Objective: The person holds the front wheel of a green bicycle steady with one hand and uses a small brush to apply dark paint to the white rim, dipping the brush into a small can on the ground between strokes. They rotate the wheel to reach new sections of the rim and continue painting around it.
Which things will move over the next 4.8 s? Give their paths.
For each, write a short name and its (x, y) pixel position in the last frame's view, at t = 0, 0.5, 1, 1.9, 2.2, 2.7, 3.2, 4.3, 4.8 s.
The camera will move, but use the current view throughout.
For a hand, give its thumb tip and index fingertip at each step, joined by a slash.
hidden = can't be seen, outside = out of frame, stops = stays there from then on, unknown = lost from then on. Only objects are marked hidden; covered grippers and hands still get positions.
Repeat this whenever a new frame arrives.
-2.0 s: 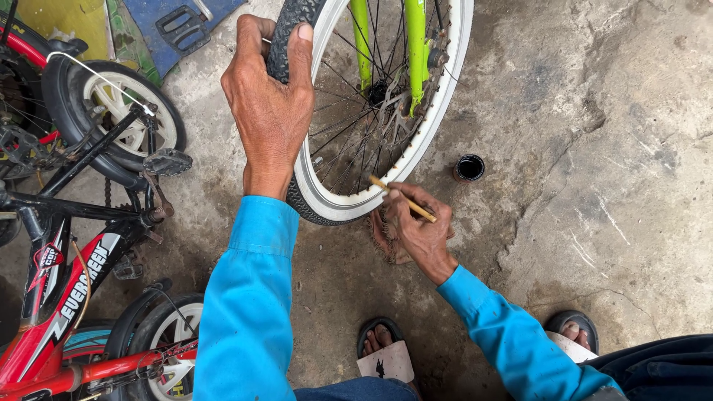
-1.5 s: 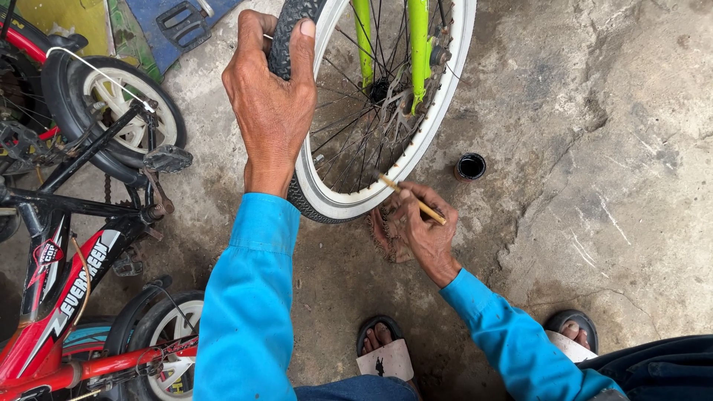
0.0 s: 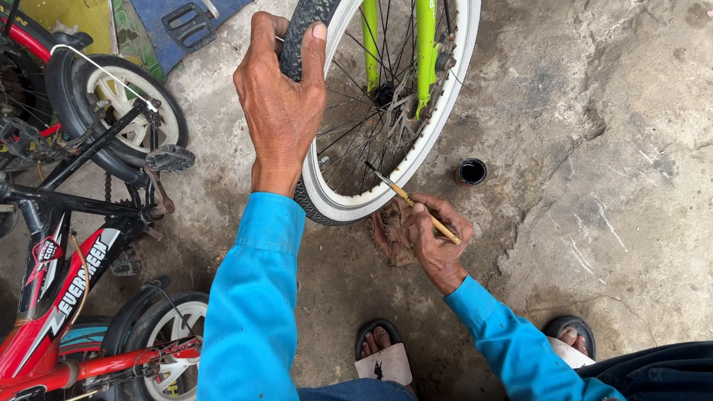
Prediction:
small wooden-handled paintbrush: (412, 203) (404, 198) (389, 215) (392, 213) (390, 219) (402, 204) (393, 209) (515, 171) (496, 174)
left hand: (319, 35)/(299, 41) (318, 35)/(296, 38) (316, 33)/(296, 40) (317, 34)/(297, 38) (317, 35)/(297, 39) (318, 34)/(298, 40) (318, 34)/(299, 42) (319, 30)/(298, 41) (321, 34)/(294, 10)
right hand: (417, 204)/(414, 196) (407, 205)/(405, 193) (397, 216)/(390, 209) (398, 212)/(391, 206) (394, 217)/(389, 211) (407, 205)/(400, 198) (401, 210)/(394, 205) (518, 160)/(512, 161) (490, 162)/(490, 164)

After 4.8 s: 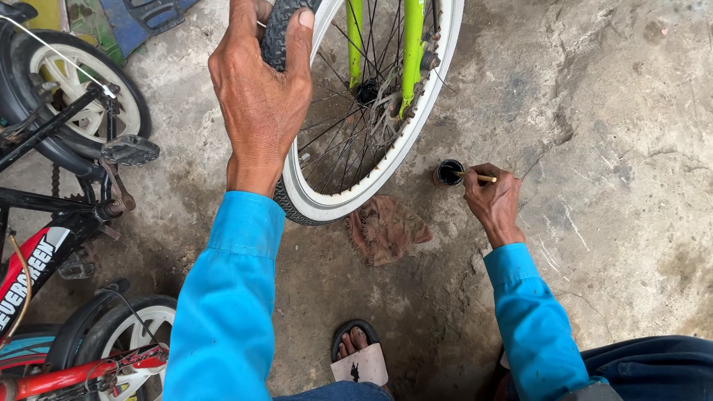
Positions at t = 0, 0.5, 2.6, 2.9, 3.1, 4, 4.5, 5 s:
small wooden-handled paintbrush: (474, 176) (475, 176) (517, 159) (520, 158) (523, 157) (498, 153) (514, 158) (506, 156)
reddish-brown rag: (385, 229) (385, 229) (385, 229) (385, 229) (385, 229) (385, 229) (417, 223) (419, 264)
right hand: (468, 164)/(468, 166) (468, 163)/(468, 167) (544, 151)/(527, 147) (545, 155)/(529, 150) (551, 158)/(534, 153) (526, 165)/(511, 151) (544, 170)/(529, 157) (538, 168)/(520, 156)

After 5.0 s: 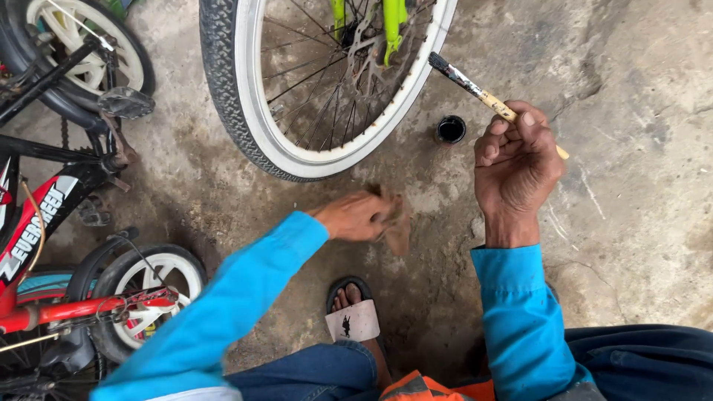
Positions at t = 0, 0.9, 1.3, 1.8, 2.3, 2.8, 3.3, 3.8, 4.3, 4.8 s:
small wooden-handled paintbrush: (498, 106) (450, 123) (416, 127) (369, 118) (351, 115) (354, 112) (348, 125) (349, 114) (364, 126) (358, 105)
white-rimmed front wheel of green bicycle: (334, 47) (334, 47) (343, 14) stops
reddish-brown rag: (393, 221) (337, 288) stops
left hand: (394, 227)/(388, 222) (344, 251)/(334, 245) outside outside stops
right hand: (532, 120)/(515, 106) (479, 128)/(460, 118) (428, 132)/(417, 119) (371, 119)/(367, 107) (352, 116)/(347, 103) (357, 111)/(352, 101) (345, 122)/(342, 110) (346, 114)/(343, 102) (365, 124)/(360, 114) (361, 102)/(356, 94)

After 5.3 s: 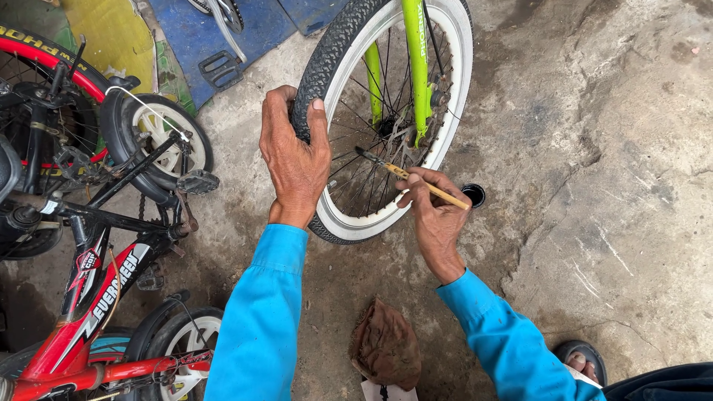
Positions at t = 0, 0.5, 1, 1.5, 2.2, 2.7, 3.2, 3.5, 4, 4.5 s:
small wooden-handled paintbrush: (412, 178) (417, 177) (416, 178) (407, 193) (391, 191) (384, 196) (386, 195) (437, 203) (442, 163) (429, 129)
right hand: (413, 177)/(408, 171) (418, 176)/(413, 170) (415, 179)/(414, 168) (404, 199)/(407, 178) (382, 202)/(394, 176) (376, 204)/(390, 177) (378, 202)/(393, 175) (449, 207)/(437, 190) (445, 156)/(434, 160) (415, 119)/(419, 134)

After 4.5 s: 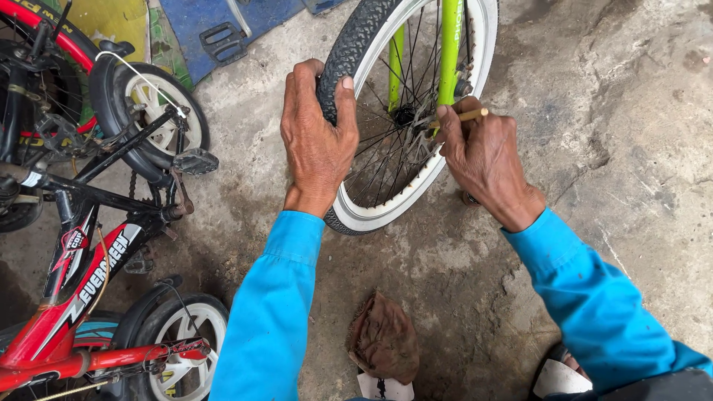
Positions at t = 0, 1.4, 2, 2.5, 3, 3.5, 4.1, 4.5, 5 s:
small wooden-handled paintbrush: (455, 119) (476, 144) (459, 154) (470, 149) (460, 132) (445, 121) (446, 122) (440, 121) (476, 137)
white-rimmed front wheel of green bicycle: (404, 105) (406, 106) (406, 104) (407, 105) (405, 106) (400, 107) (389, 108) (385, 109) (391, 106)
right hand: (442, 108)/(443, 125) (485, 133)/(469, 138) (478, 149)/(460, 143) (481, 139)/(464, 141) (452, 122)/(451, 128) (439, 113)/(442, 122) (435, 117)/(438, 119) (427, 122)/(433, 121) (471, 122)/(466, 128)

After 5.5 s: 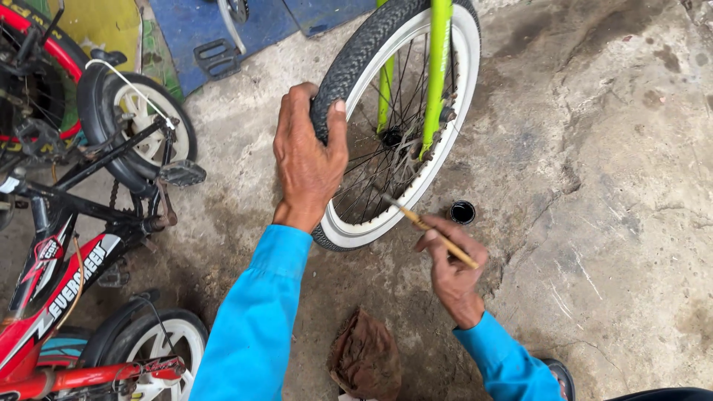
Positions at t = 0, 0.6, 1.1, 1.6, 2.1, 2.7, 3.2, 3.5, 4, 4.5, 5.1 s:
small wooden-handled paintbrush: (429, 231) (434, 226) (406, 221) (404, 230) (395, 227) (401, 222) (389, 236) (383, 239) (385, 238) (384, 235) (390, 236)
right hand: (433, 231)/(426, 218) (436, 226)/(430, 215) (401, 232)/(406, 209) (398, 229)/(396, 211) (402, 230)/(396, 213) (405, 229)/(397, 213) (393, 236)/(383, 224) (389, 243)/(378, 229) (391, 239)/(379, 229) (385, 234)/(375, 224) (391, 232)/(380, 224)

